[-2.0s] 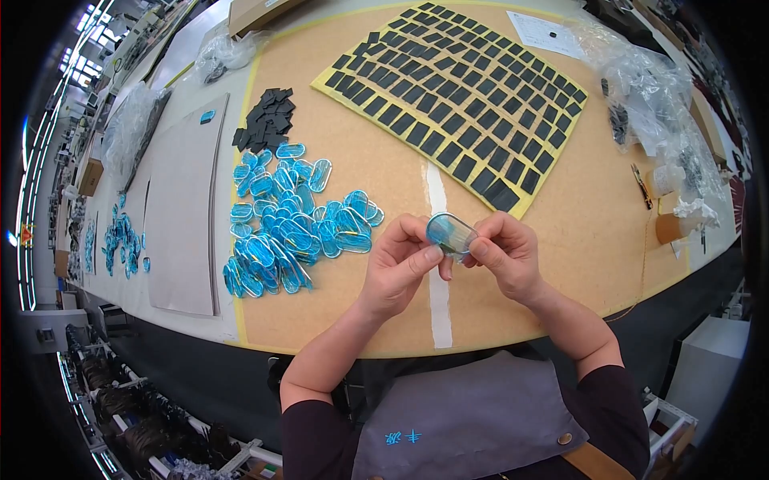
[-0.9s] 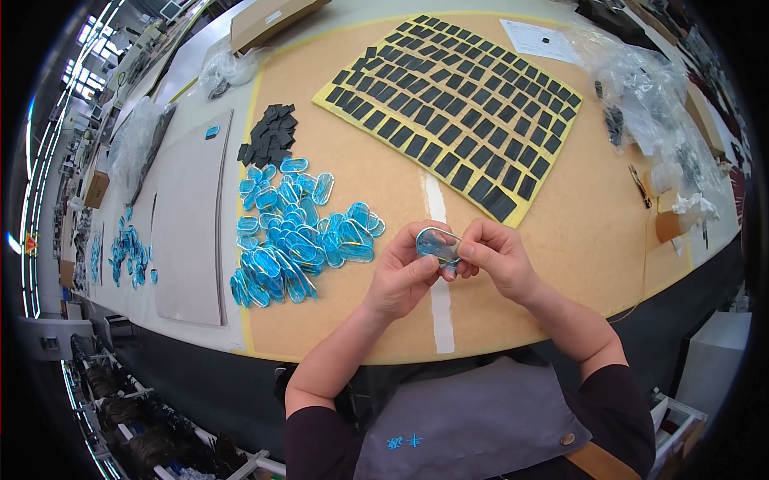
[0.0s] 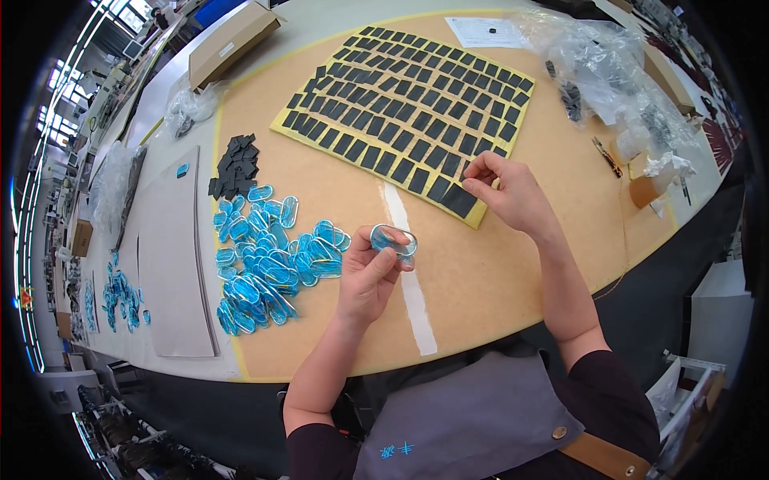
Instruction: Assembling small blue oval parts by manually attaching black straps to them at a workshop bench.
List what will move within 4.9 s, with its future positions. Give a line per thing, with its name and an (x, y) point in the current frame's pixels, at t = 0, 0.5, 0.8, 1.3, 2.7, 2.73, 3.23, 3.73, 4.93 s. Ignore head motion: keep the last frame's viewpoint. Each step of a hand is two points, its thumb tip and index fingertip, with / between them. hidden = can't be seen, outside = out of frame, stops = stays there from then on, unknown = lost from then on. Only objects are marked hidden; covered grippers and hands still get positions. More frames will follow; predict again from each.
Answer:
blue oval part with metal rim: (394, 240) (397, 241) (404, 255) (404, 259) (407, 254) (407, 255) (413, 259) (417, 260) (420, 269)
black rectangular strap: (464, 205) (467, 217) (447, 222) (437, 224) (417, 253) stops
left hand: (388, 251)/(387, 240) (392, 251)/(389, 240) (400, 260)/(396, 251) (400, 265)/(400, 253) (406, 255)/(406, 239) (407, 256)/(406, 239) (411, 257)/(414, 239) (417, 264)/(420, 240) (423, 280)/(415, 262)
right hand: (466, 191)/(474, 185) (472, 219)/(479, 206) (456, 233)/(466, 226) (443, 236)/(454, 223) (432, 255)/(426, 250) (432, 256)/(426, 251) (427, 255)/(424, 259) (426, 253)/(428, 260) (434, 253)/(430, 236)

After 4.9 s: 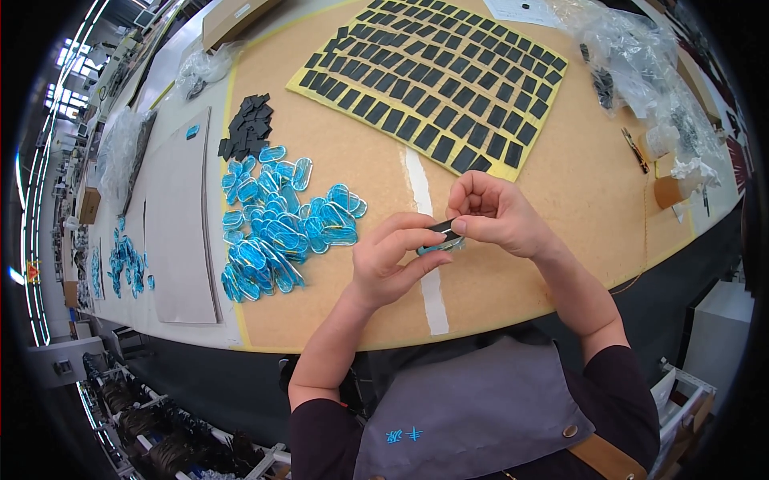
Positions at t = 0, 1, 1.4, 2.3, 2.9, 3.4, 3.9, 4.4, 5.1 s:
blue oval part with metal rim: (441, 244) (436, 229) (433, 234) (432, 234) (425, 234) (431, 237) (433, 236) (429, 239) (424, 242)
black rectangular strap: (443, 229) (434, 221) (431, 221) (431, 222) (422, 222) (431, 218) (431, 218) (430, 223) (430, 225)
left hand: (443, 255)/(437, 235) (426, 235)/(421, 225) (422, 233)/(415, 227) (424, 236)/(420, 226) (421, 233)/(416, 223) (417, 232)/(413, 226) (422, 234)/(418, 221) (417, 235)/(413, 227) (423, 241)/(416, 233)
right hand: (458, 227)/(454, 208) (450, 232)/(439, 205) (443, 233)/(434, 220) (446, 226)/(437, 215) (443, 225)/(434, 215) (442, 226)/(433, 215) (446, 223)/(437, 213) (440, 233)/(436, 222) (443, 232)/(436, 223)

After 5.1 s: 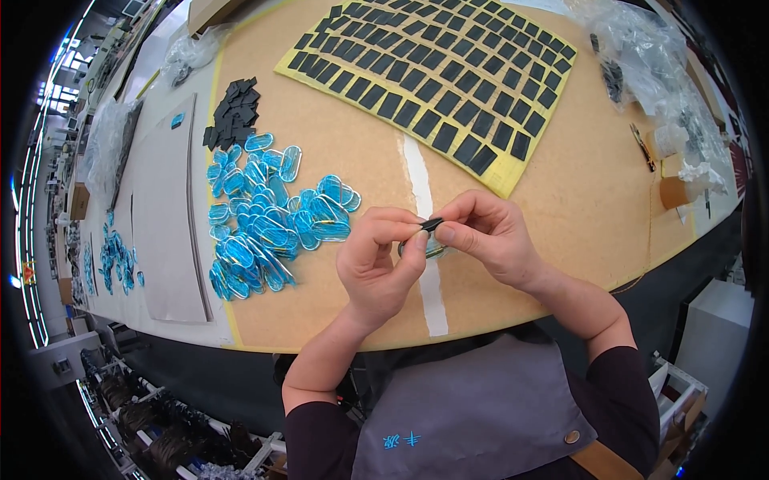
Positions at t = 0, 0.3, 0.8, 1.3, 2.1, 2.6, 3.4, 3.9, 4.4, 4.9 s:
blue oval part with metal rim: (424, 244) (425, 245) (425, 248) (424, 248) (424, 252) (426, 254) (425, 254) (434, 248) (438, 248) (439, 236)
right hand: (445, 232)/(438, 222) (446, 233)/(441, 225) (445, 235)/(438, 226) (445, 235)/(438, 228) (445, 239)/(440, 233) (449, 243)/(445, 233) (445, 246)/(440, 235) (451, 238)/(450, 229) (453, 235)/(451, 226) (455, 225)/(454, 219)

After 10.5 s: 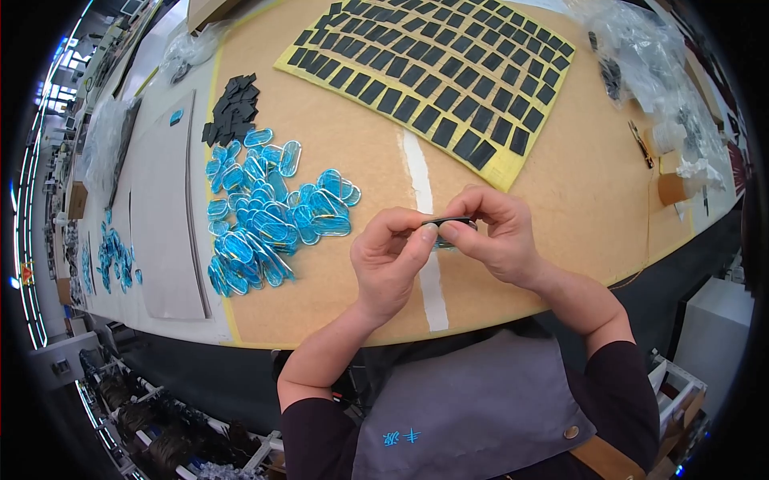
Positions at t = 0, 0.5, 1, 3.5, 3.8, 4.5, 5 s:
blue oval part with metal rim: (446, 235) (445, 238) (436, 236) (425, 240) (422, 242) (427, 236) (432, 237)
black rectangular strap: (447, 222) (446, 224) (437, 223) (424, 228) (421, 230) (426, 223) (430, 224)
left hand: (427, 234)/(427, 219) (432, 234)/(429, 221) (422, 233)/(417, 220) (429, 235)/(422, 222) (426, 237)/(420, 225) (419, 233)/(412, 216) (415, 233)/(410, 220)

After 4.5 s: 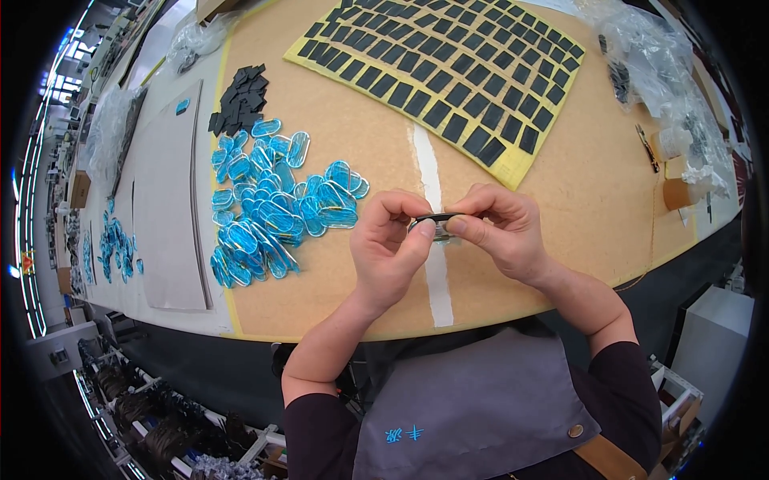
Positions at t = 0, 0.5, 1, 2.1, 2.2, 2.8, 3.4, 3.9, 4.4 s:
black rectangular strap: (436, 217) (440, 218) (442, 214) (454, 206) (453, 208) (446, 214) (440, 226) (439, 210) (436, 215)
left hand: (429, 227)/(422, 209) (425, 226)/(420, 213) (434, 229)/(423, 214) (433, 219)/(428, 207) (432, 220)/(428, 207) (435, 224)/(433, 213) (436, 223)/(435, 224) (443, 208)/(439, 203) (442, 211)/(435, 207)
right hand: (455, 227)/(450, 216) (455, 228)/(452, 217) (458, 218)/(455, 196) (459, 218)/(457, 203) (459, 219)/(458, 204) (455, 225)/(459, 215) (458, 229)/(462, 224) (461, 205)/(461, 201) (455, 212)/(456, 210)

